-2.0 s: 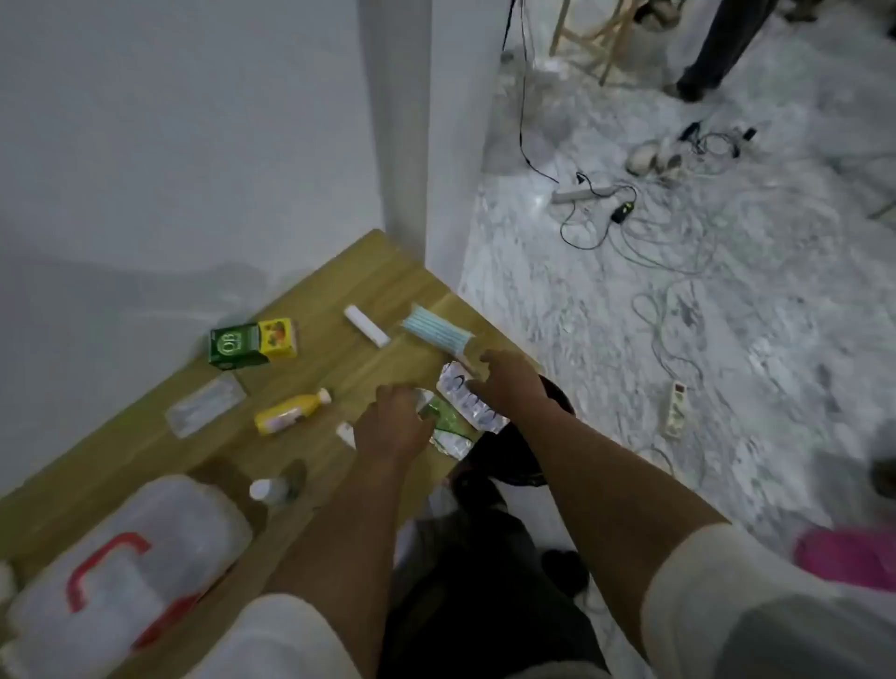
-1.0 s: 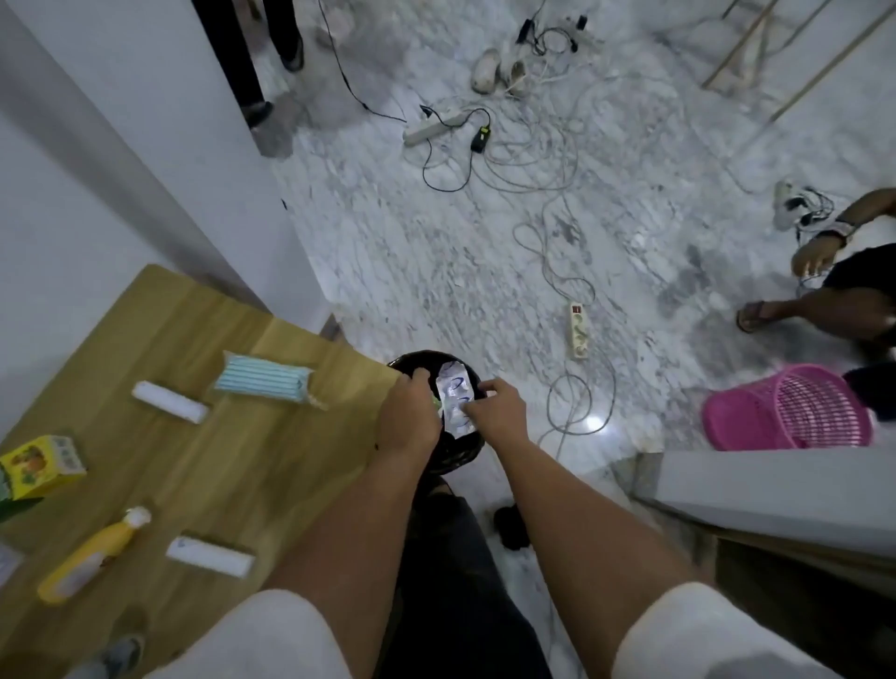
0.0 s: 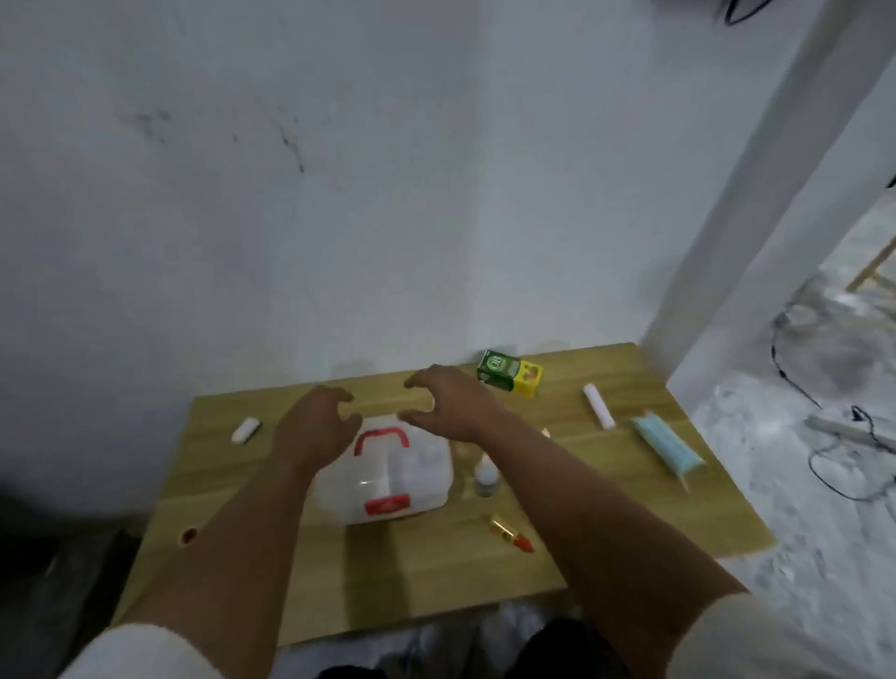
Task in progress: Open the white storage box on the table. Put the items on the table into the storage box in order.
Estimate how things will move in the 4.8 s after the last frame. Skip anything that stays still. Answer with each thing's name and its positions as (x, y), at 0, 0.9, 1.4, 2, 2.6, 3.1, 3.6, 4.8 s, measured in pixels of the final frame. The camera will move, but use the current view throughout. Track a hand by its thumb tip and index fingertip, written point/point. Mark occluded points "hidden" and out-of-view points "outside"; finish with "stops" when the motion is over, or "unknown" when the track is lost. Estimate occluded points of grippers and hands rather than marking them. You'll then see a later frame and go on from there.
white storage box with clear lid and red handle: (385, 469) (387, 499) (391, 501) (401, 483) (408, 519) (406, 510) (401, 488) (400, 484)
green and yellow carton: (510, 372) (510, 372) (510, 372) (510, 372) (510, 372) (510, 372) (501, 378) (434, 466)
left hand: (359, 416)/(348, 399) (353, 479)/(336, 447) (333, 488)/(313, 452) (390, 519)/(359, 457) (415, 564)/(362, 472) (411, 543)/(359, 473) (396, 507)/(347, 456) (387, 509)/(346, 449)
right hand: (398, 417)/(410, 385) (393, 519)/(378, 477) (387, 454)/(388, 442) (403, 363)/(434, 339) (525, 428)/(523, 413) (618, 452)/(615, 434) (514, 397)/(526, 364) (461, 453)/(460, 425)

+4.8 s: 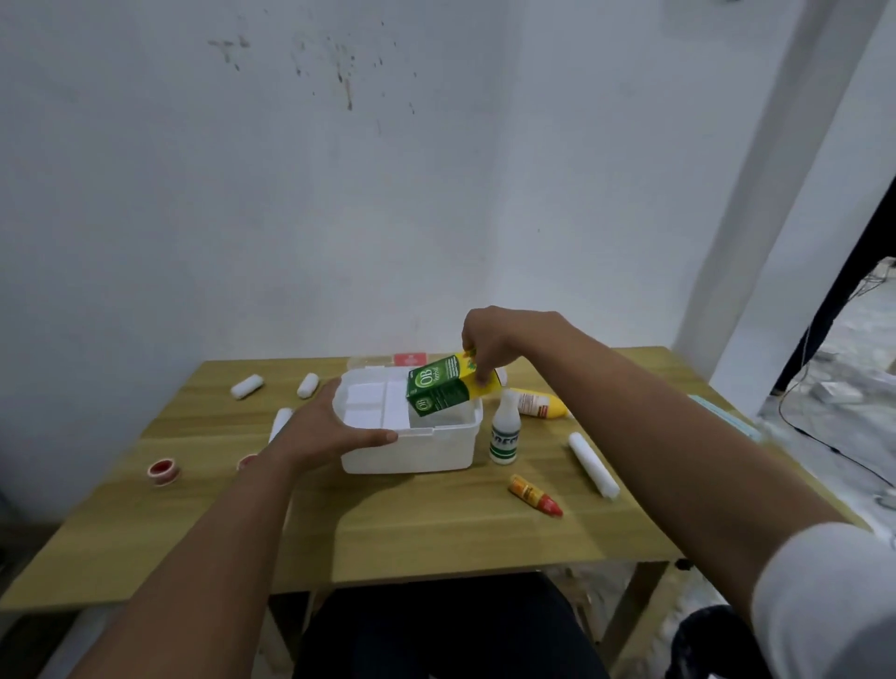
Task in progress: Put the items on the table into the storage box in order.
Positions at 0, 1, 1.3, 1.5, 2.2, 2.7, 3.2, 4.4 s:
green and yellow carton: (452, 382) (439, 405) stops
flat clear plastic packet: (482, 371) (482, 371) (482, 371) (482, 371) (506, 344) (443, 389) hidden (438, 397)
pack of blue face masks: (728, 417) (728, 417) (728, 417) (728, 417) (728, 417) (728, 417) (728, 417) (694, 400)
left hand: (394, 431)/(355, 375) (404, 429)/(362, 377) (403, 428)/(361, 376) (405, 430)/(360, 375) (408, 425)/(366, 370) (412, 426)/(364, 371) (409, 425)/(361, 371) (407, 427)/(387, 381)
right hand: (482, 386)/(483, 362) (453, 375)/(454, 355) (536, 364)/(527, 354) (520, 377)/(516, 357) (525, 365)/(533, 338) (459, 405)/(453, 367) (428, 410)/(443, 396) (707, 426)/(716, 414)

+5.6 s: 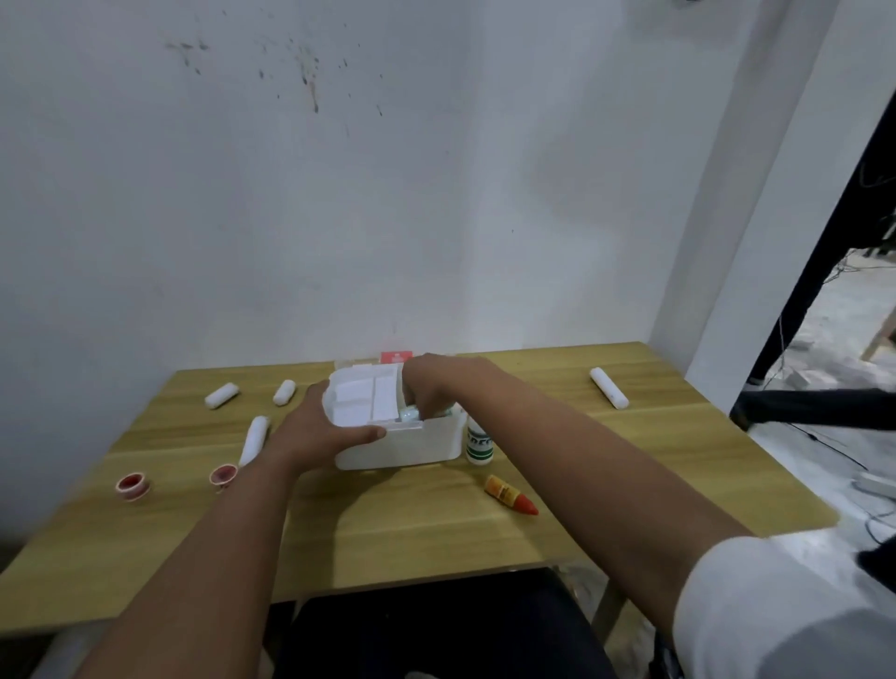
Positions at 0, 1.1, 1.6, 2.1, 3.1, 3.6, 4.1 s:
yellow bottle with white cap: hidden (517, 403) (502, 341) (441, 386) stops
white bottle with green label: (479, 441) (479, 441) (479, 441) (479, 441) (481, 430) (456, 354) (447, 397)
right hand: (427, 413)/(419, 406) (545, 419)/(549, 413) (512, 325)/(514, 310) (442, 362)/(438, 344) (478, 415)/(476, 393) (451, 330)/(451, 313) (439, 376)/(446, 360)

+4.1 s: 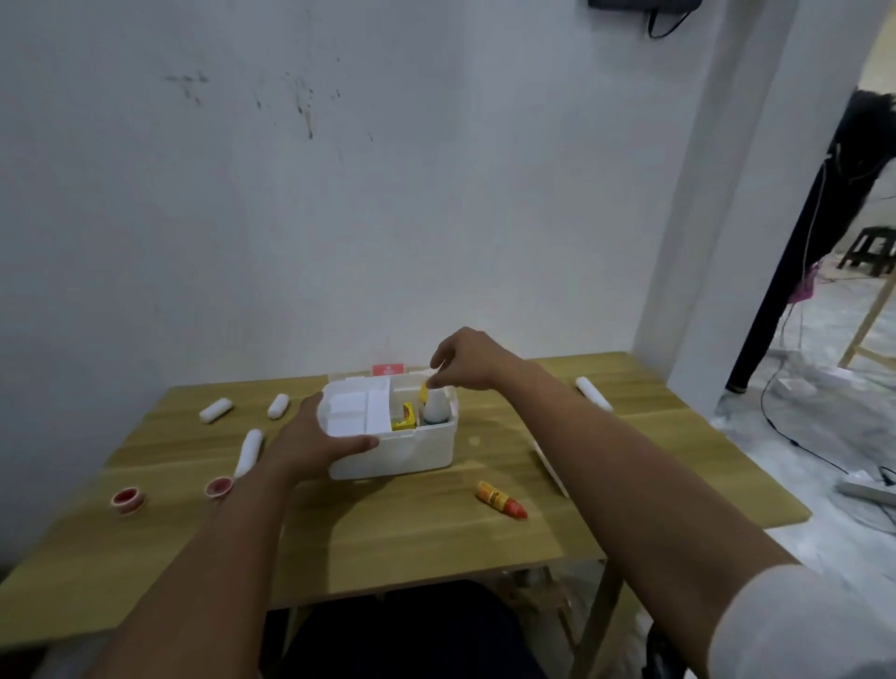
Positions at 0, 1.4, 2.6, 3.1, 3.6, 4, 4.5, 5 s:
small orange bottle with red tip: (501, 501) (413, 413) (427, 411) stops
long white bandage roll: (550, 470) (550, 470) (550, 470) (564, 436) (577, 409) (579, 409) (516, 370) (452, 387)
long white bandage roll: (594, 393) (594, 393) (594, 393) (594, 393) (580, 390) (570, 387) (519, 353) (467, 371)
left hand: (379, 441)/(342, 392) (378, 437)/(334, 388) (378, 439)/(343, 391) (390, 434)/(372, 388) (394, 436)/(363, 386) (392, 435)/(358, 386) (394, 437)/(353, 387) (395, 441)/(351, 392)
right hand: (429, 385)/(436, 370) (408, 390)/(400, 386) (472, 373)/(470, 373) (549, 430)/(566, 435) (566, 391)/(583, 382) (577, 394)/(582, 399) (500, 366)/(524, 370) (442, 375)/(468, 352)

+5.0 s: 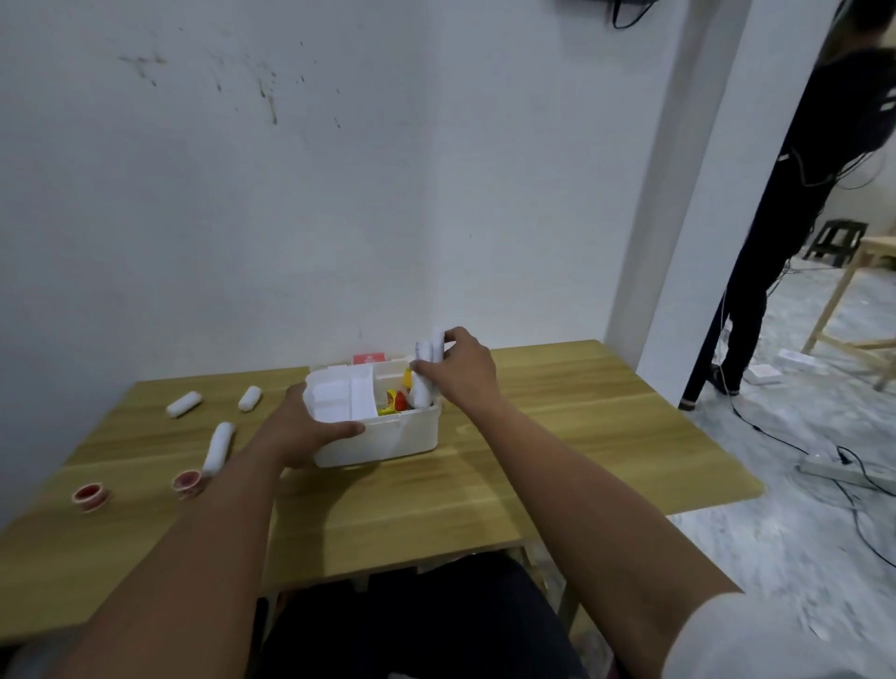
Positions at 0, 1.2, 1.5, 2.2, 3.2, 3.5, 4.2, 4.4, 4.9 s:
long white bandage roll: (423, 375) (417, 399) stops
long white bandage roll: (437, 358) hidden hidden (429, 397) stops
long white bandage roll: (217, 448) (217, 448) (217, 448) (217, 464) (359, 388) (358, 396) stops
short white bandage roll: (249, 399) (249, 399) (249, 399) (249, 399) (249, 399) (249, 399) (252, 393) (246, 391) (228, 404)
left hand: (366, 429)/(322, 382) (364, 428)/(321, 382) (364, 427)/(321, 382) (263, 400)/(240, 406) (361, 382)/(345, 383) (352, 363)/(331, 375) (254, 385)/(243, 400) (248, 384)/(232, 402) (230, 401)/(222, 407)
right hand: (413, 363)/(440, 341) (402, 390)/(428, 389) (402, 391)/(430, 389) (396, 429)/(419, 359) (397, 425)/(421, 355) (400, 415)/(422, 352) (398, 409)/(404, 353) (397, 405)/(400, 356) (387, 393)/(410, 346)

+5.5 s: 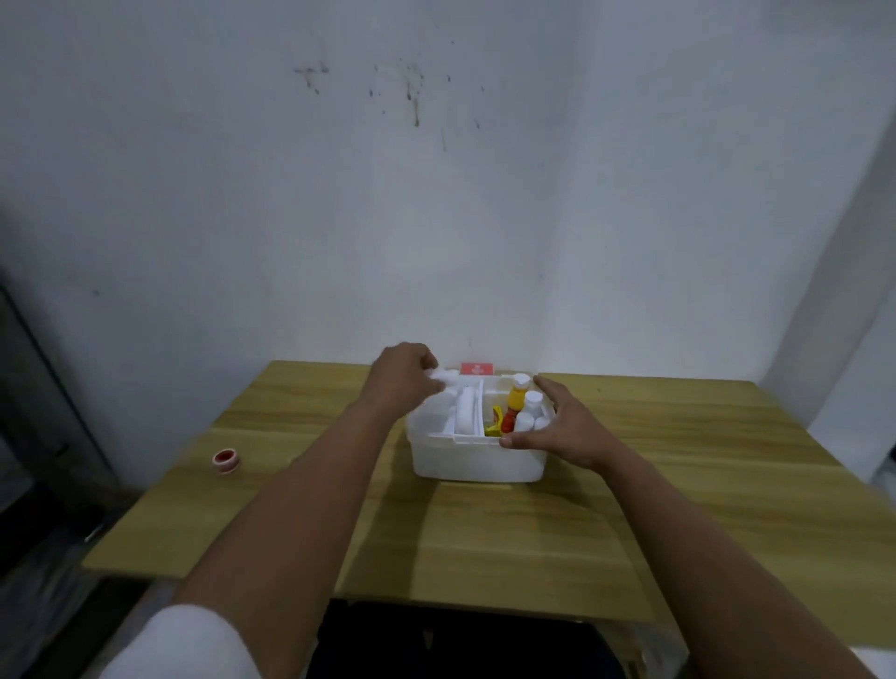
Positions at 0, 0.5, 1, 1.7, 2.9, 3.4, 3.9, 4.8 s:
short white bandage roll: (442, 377) (444, 387) (445, 398) stops
red and white tape roll: (300, 466) (300, 466) (300, 466) (287, 468) (340, 391) (446, 403) (443, 409) (438, 419)
left hand: (440, 386)/(433, 370) (450, 389)/(444, 380) (431, 385)/(440, 387) (296, 465)/(281, 463) (352, 394)/(342, 391) (449, 411)/(437, 418) (446, 407)/(436, 419) (413, 318)/(423, 353)
right hand: (502, 447)/(531, 378) (507, 449)/(532, 379) (508, 448)/(532, 379) (509, 442)/(531, 379) (507, 444)/(536, 380) (509, 445)/(537, 379) (511, 442)/(538, 377) (533, 331)/(525, 359)

